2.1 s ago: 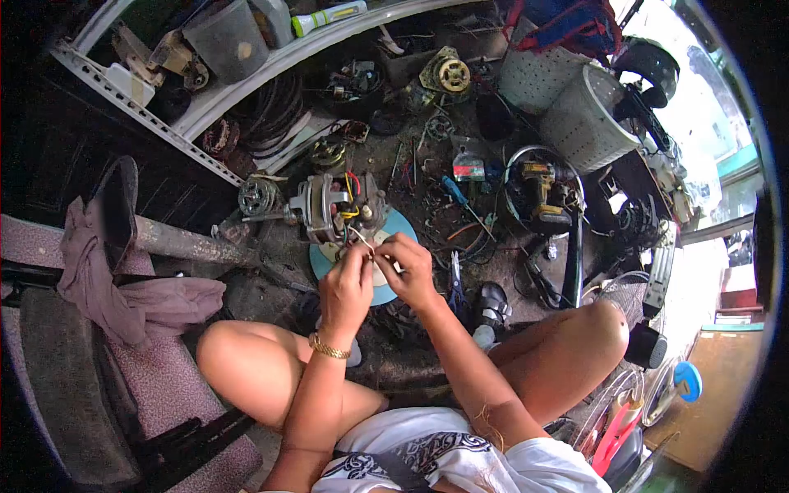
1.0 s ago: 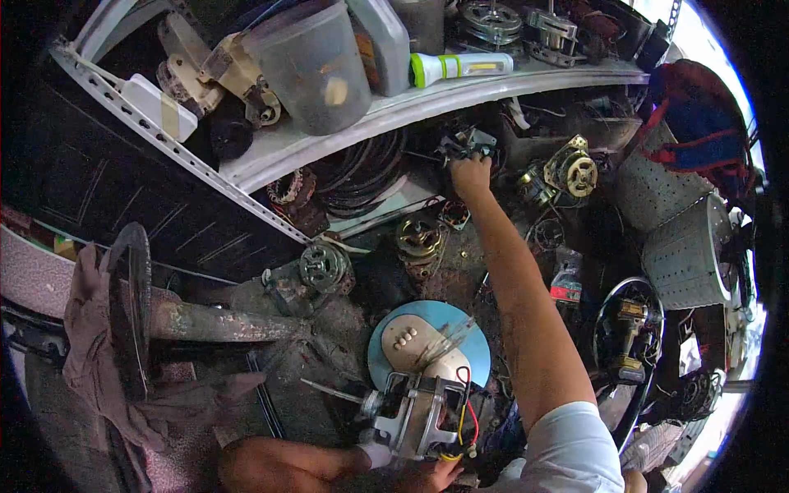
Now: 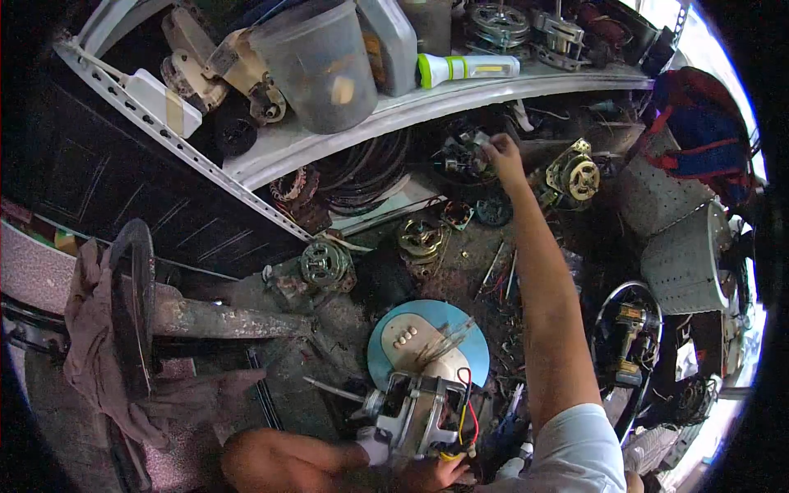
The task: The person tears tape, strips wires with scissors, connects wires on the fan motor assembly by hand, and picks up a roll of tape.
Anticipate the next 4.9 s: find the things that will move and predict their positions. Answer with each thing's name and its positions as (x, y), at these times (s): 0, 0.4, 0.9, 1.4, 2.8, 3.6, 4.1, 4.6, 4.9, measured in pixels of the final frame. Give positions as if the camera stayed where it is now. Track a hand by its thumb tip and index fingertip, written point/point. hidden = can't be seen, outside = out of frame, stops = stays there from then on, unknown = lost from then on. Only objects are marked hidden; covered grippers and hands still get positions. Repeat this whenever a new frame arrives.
roll of white tape: (483, 145) (528, 376) outside outside outside outside (470, 465) (485, 474) (478, 457)
blue-handled scissors: (508, 422) (508, 422) (508, 422) (508, 422) (508, 422) (508, 422) (508, 422) (511, 409) (529, 414)
left hand: (464, 466)/(469, 449) (485, 457)/(474, 441) outside outside outside outside (463, 465)/(462, 463) (464, 484)/(463, 477) (472, 449)/(475, 446)
right hand: (481, 142)/(484, 138) (553, 373)/(558, 360) outside outside outside outside (512, 423)/(529, 413) (499, 434)/(510, 424) (546, 432)/(545, 421)

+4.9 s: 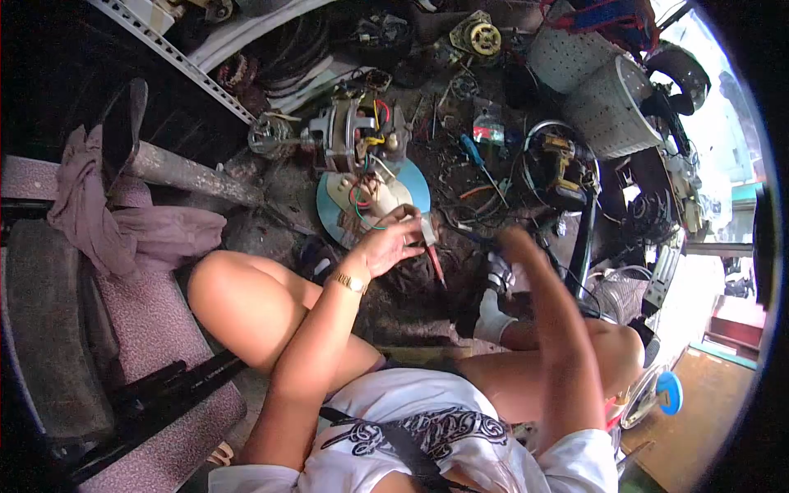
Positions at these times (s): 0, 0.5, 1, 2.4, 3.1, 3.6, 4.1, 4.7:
roll of white tape: (428, 229) (445, 242) (426, 228) hidden hidden hidden hidden hidden
blue-handled scissors: (482, 238) (492, 251) (495, 228) (468, 255) stops
thin fan motor wires: (362, 196) (362, 196) (362, 196) (378, 186) (376, 185) (381, 186) (380, 193) (374, 192)
left hand: (418, 220)/(420, 216) (437, 229)/(438, 227) (428, 225)/(427, 221) (386, 250)/(381, 228) (369, 196)/(369, 187) (375, 192)/(375, 181) (380, 199)/(374, 194) (375, 217)/(371, 196)
right hand: (504, 253)/(501, 244) (524, 261)/(510, 228) (516, 241)/(512, 228) (391, 193)/(393, 191) (386, 187)/(388, 185) (392, 191)/(394, 186) (396, 191)/(403, 189) (386, 197)/(385, 184)

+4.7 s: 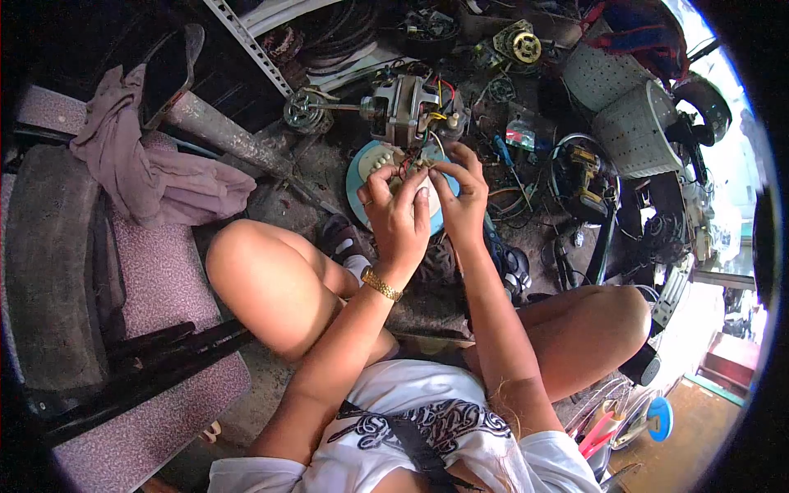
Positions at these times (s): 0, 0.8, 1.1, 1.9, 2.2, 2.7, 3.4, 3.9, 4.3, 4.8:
thin fan motor wires: (428, 166) (425, 165) (427, 174) (431, 165) (425, 166) (427, 167) (428, 175) (427, 171) (417, 172) (411, 174)
left hand: (424, 192)/(422, 171) (425, 179)/(420, 172) (427, 182)/(424, 172) (429, 177)/(426, 167) (425, 183)/(421, 171) (419, 177)/(423, 166) (427, 192)/(433, 175) (427, 182)/(424, 171) (418, 183)/(406, 175) (418, 198)/(413, 183)

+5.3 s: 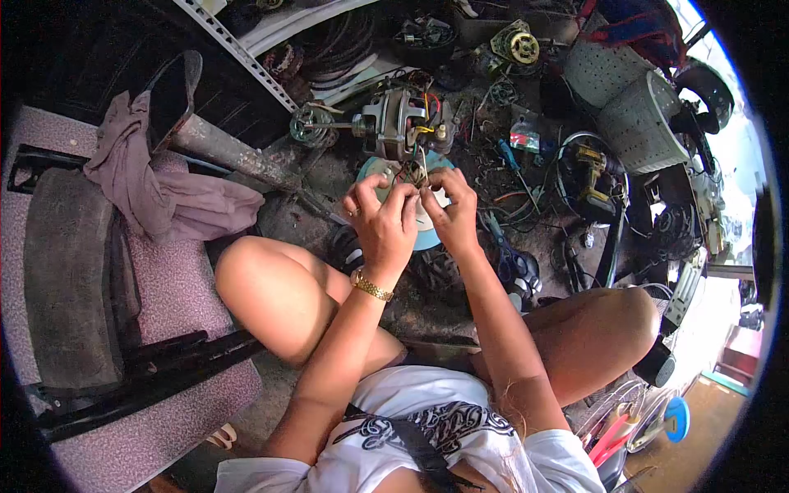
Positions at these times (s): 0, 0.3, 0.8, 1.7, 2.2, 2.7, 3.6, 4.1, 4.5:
left hand: (415, 199)/(408, 193) (422, 202)/(414, 192) (418, 195)/(411, 186) (411, 194)/(404, 189) (411, 192)/(408, 182) (409, 185)/(410, 176) (412, 188)/(408, 181) (404, 180)/(399, 174) (407, 195)/(393, 179)
right hand: (423, 193)/(428, 185) (424, 199)/(426, 190) (428, 196)/(430, 190) (424, 203)/(422, 187) (420, 188)/(423, 182) (422, 190)/(425, 184) (422, 202)/(417, 190) (427, 188)/(418, 192) (420, 176)/(415, 185)

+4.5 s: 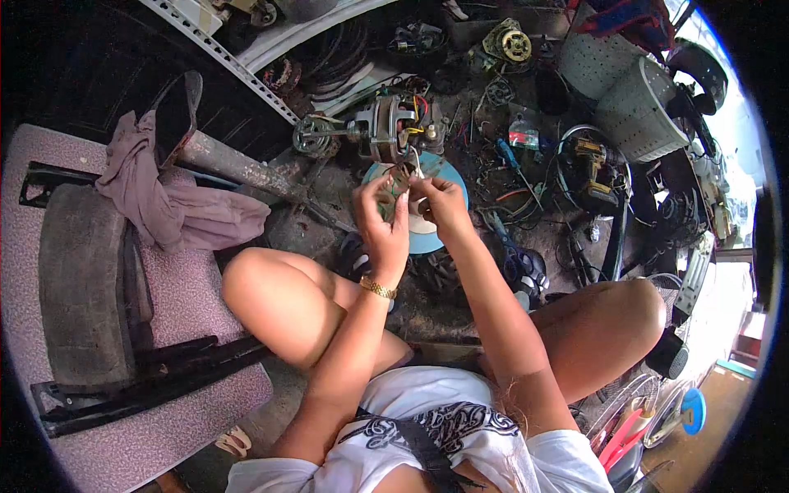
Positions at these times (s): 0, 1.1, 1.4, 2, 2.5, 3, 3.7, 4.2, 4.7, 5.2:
thin fan motor wires: (406, 184) (407, 192) (403, 195) (400, 199) (407, 183) stops
left hand: (403, 197)/(388, 182) (409, 210)/(394, 192) (407, 210)/(393, 192) (398, 210)/(391, 210) (407, 205)/(409, 202) (290, 295)/(273, 275) (338, 463)/(340, 451) (332, 454)/(323, 446) (308, 440)/(297, 428) (387, 466)/(387, 456)
right hand: (416, 178)/(412, 187) (423, 179)/(418, 193) (415, 192)/(412, 208) (415, 230)/(416, 234) (533, 184)/(527, 185) (496, 255)/(498, 252) (501, 226)/(502, 218) (496, 219)/(499, 211) (501, 205)/(500, 197) (499, 195)/(499, 187)

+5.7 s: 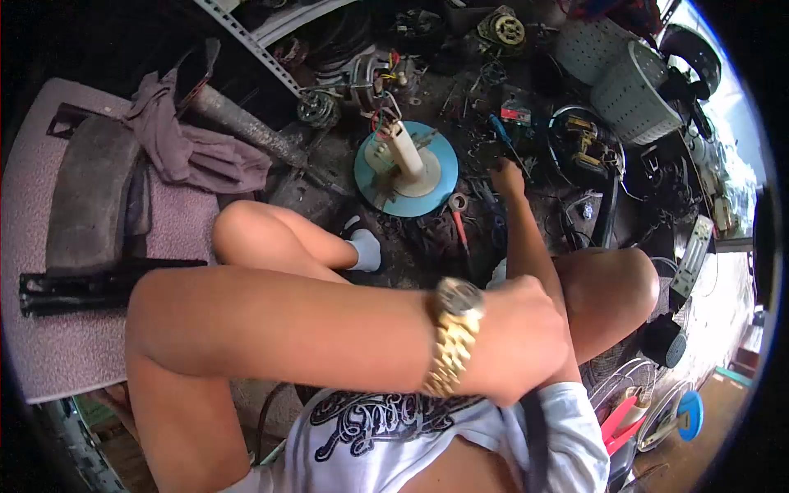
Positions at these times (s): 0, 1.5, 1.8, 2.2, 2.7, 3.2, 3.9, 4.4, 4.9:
blue-handled scissors: (496, 219) (496, 219) (496, 219) (496, 219) (496, 219) (495, 214) (494, 207) (494, 207) (514, 151)
left hand: (517, 370)/(513, 356) (534, 196)/(535, 194) (703, 186)/(704, 179) (738, 257)/(738, 243) (549, 442)/(575, 429) (299, 278)/(306, 277) (393, 184)/(400, 180) (357, 150)/(356, 142) (378, 149)/(388, 141)
right hand: (493, 168)/(495, 161) (469, 205)/(455, 196) (395, 270)/(368, 244) (348, 294)/(324, 279) (335, 319)/(295, 296) (468, 261)/(447, 211) (496, 230)/(504, 206) (497, 228)/(504, 215) (531, 149)/(521, 139)

